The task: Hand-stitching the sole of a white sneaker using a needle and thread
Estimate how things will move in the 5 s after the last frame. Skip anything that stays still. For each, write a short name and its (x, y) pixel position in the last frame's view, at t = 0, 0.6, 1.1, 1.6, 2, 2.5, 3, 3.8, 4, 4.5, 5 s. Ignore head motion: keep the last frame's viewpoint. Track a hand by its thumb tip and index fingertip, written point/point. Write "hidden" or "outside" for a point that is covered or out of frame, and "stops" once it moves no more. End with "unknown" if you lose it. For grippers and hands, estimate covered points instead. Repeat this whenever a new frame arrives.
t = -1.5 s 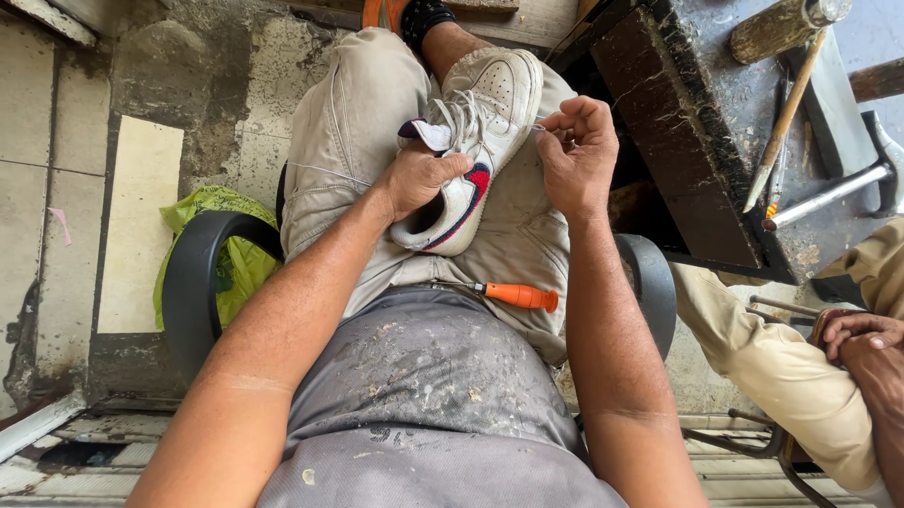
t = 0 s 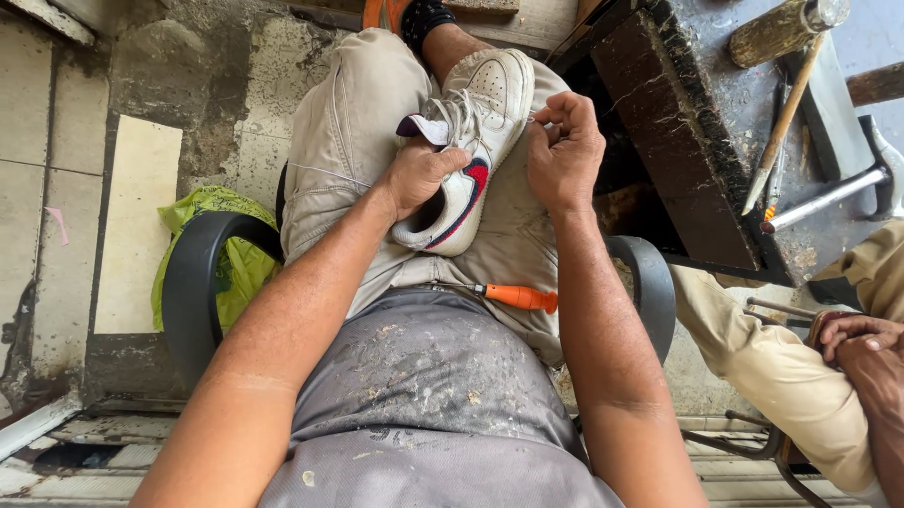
white stitching thread: (535, 123) (528, 124) (556, 125) (554, 125) (552, 125) (604, 130) (575, 90) (352, 111) (361, 157) (314, 244) (570, 136)
left hand: (466, 156)/(470, 133) (467, 157)/(471, 135) (471, 160)/(470, 138) (469, 167)/(474, 150) (469, 165)/(472, 149) (470, 165)/(477, 145) (464, 173)/(453, 174) (422, 185)/(398, 189) (406, 203)/(398, 233) (350, 301)/(323, 324) (449, 170)/(459, 165)
right hand: (538, 128)/(549, 110) (536, 131)/(536, 119) (586, 133)/(618, 123) (600, 137)/(628, 118) (583, 133)/(611, 114) (703, 166)/(695, 148) (527, 174)/(551, 106) (503, 143)/(558, 101) (495, 141)/(548, 135) (488, 145)/(532, 145) (501, 327)/(510, 300)

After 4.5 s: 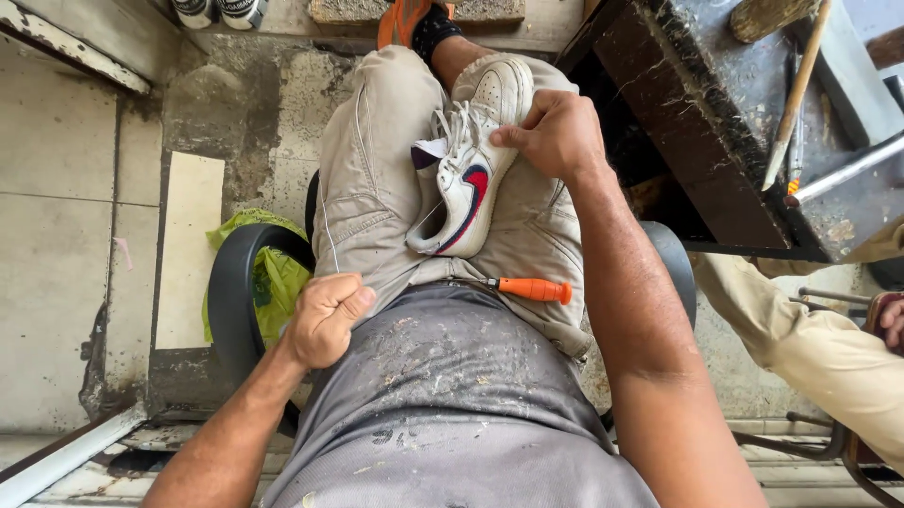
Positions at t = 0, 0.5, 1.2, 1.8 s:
orange-handled stitching awl: (523, 288) (515, 297) (591, 173) (594, 175)
white stitching thread: (328, 233) (567, 121) stops
left hand: (367, 291)/(344, 313) (454, 165)/(465, 161) (465, 146)/(477, 135) (475, 143)/(485, 131)
right hand: (491, 139)/(534, 135) (517, 315)/(525, 288) (593, 176)/(587, 162) (599, 176)/(592, 159)

